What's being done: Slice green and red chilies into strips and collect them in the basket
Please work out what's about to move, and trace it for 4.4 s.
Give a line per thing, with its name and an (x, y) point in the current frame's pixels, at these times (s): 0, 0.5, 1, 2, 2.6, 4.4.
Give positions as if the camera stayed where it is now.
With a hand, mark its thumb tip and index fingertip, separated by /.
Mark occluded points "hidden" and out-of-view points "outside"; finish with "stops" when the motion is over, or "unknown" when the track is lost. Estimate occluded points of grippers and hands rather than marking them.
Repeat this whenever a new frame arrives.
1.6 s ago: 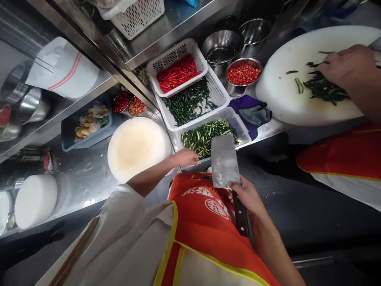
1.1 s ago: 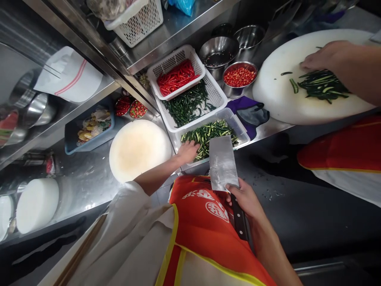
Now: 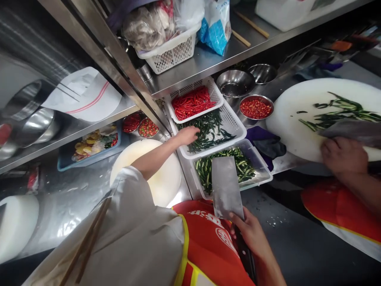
steel cleaver with black handle: (227, 189) (219, 182) (229, 187) (205, 192) (205, 191) (229, 187)
small white basket of red chilies: (193, 100) (193, 100) (193, 100) (193, 100) (193, 100) (198, 109)
handful of green chilies: hidden hidden (204, 138) (161, 140) (149, 166) (147, 161)
left hand: (194, 137)/(199, 133) (194, 148)/(206, 138) (196, 147)/(204, 143) (163, 145)/(165, 135) (158, 159)/(155, 145) (184, 133)/(185, 131)
right hand: (229, 212)/(231, 215) (221, 204)/(221, 205) (230, 209)/(228, 208) (214, 222)/(211, 215) (211, 218)/(208, 213) (232, 211)/(230, 212)

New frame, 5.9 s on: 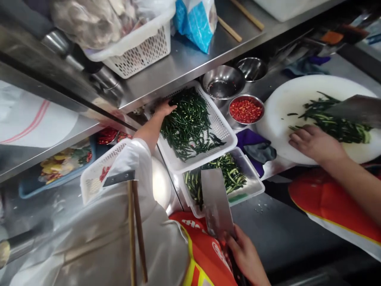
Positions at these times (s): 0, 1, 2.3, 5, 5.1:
steel cleaver with black handle: (217, 205) (213, 194) (214, 192) (225, 216) (224, 216)
small white basket of red chilies: (102, 173) (102, 173) (102, 173) (177, 105) (178, 106)
left hand: (178, 108)/(172, 100) (192, 107)/(186, 98) (209, 113)/(205, 109) (160, 113)/(155, 107) (172, 122)/(171, 111)
right hand: (223, 229)/(221, 228) (220, 217)/(217, 218) (219, 215)/(218, 216) (229, 246)/(227, 244) (227, 246)/(226, 243)

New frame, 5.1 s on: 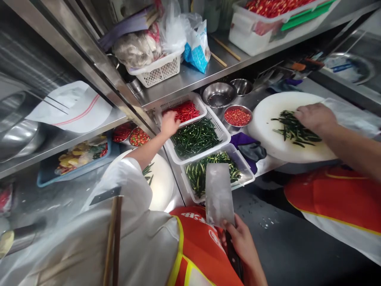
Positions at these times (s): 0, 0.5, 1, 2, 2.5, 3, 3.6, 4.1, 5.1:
steel cleaver with black handle: (220, 197) (216, 198) (212, 200) (190, 201) (171, 185) (155, 179) (153, 190) (159, 180) (155, 170)
handful of green chilies: hidden hidden (191, 147) (173, 139) (117, 194) (118, 196) (116, 194) hidden hidden
left hand: (177, 122)/(177, 114) (184, 155)/(196, 144) (186, 151)/(194, 147) (169, 142)/(172, 133) (119, 192)/(118, 187) (117, 196)/(120, 182) (107, 198)/(108, 192) (141, 164)/(145, 163) (144, 165)/(148, 168)
right hand: (222, 219)/(222, 220) (218, 222)/(218, 224) (213, 225)/(214, 228) (193, 227)/(197, 227) (178, 202)/(179, 199) (162, 195)/(160, 185) (156, 214)/(161, 204) (164, 202)/(167, 189) (165, 184)/(167, 184)

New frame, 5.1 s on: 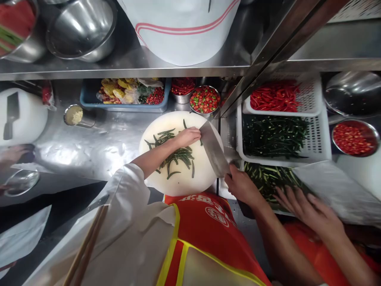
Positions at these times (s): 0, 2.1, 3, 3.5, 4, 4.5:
steel cleaver with black handle: (215, 151) hidden (211, 150) (211, 149) (209, 149) (207, 151)
left hand: (201, 138)/(200, 142) (190, 131)/(192, 132) (196, 136)/(197, 138) (199, 141)/(199, 143) (188, 141)/(189, 140) (191, 129)/(193, 127)

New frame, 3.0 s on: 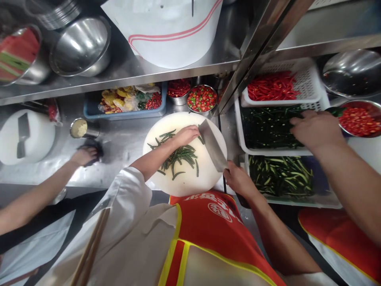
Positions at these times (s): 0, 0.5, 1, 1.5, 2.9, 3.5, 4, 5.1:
steel cleaver with black handle: (213, 147) (213, 146) (211, 146) (209, 149) (208, 152) (210, 146) (204, 141) (210, 146)
left hand: (197, 135)/(198, 137) (200, 139)/(200, 142) (190, 141)/(191, 140) (191, 129)/(193, 127) (186, 147)/(187, 147) (196, 140)/(196, 142) stops
right hand: (224, 170)/(222, 170) (226, 167)/(225, 167) (224, 169)/(223, 168) (222, 170)/(220, 170) (225, 172)/(223, 172) (225, 168)/(222, 165) (217, 161)/(217, 160) (222, 166)/(221, 165)

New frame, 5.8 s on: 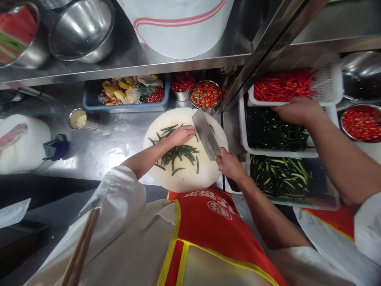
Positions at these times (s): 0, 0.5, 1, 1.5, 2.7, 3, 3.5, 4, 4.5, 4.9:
steel cleaver with black handle: (207, 136) (211, 144) (212, 143) (210, 143) (204, 134) (208, 146) (211, 144) (202, 134) (208, 146) (211, 144)
left hand: (194, 135)/(195, 138) (191, 152)/(190, 151) (195, 137)/(199, 137) (195, 139)/(196, 140) (196, 138)/(196, 141) (189, 145)/(187, 147) (196, 140)/(197, 142) (197, 140)/(197, 143) (186, 137)/(186, 139) (189, 146)/(188, 148)
right hand: (216, 157)/(217, 156) (222, 165)/(222, 164) (222, 165)/(222, 164) (224, 164)/(224, 163) (214, 155)/(214, 155) (221, 166)/(222, 166) (225, 165)/(225, 165) (215, 156)/(215, 155) (223, 166)/(223, 166) (225, 165)/(225, 165)

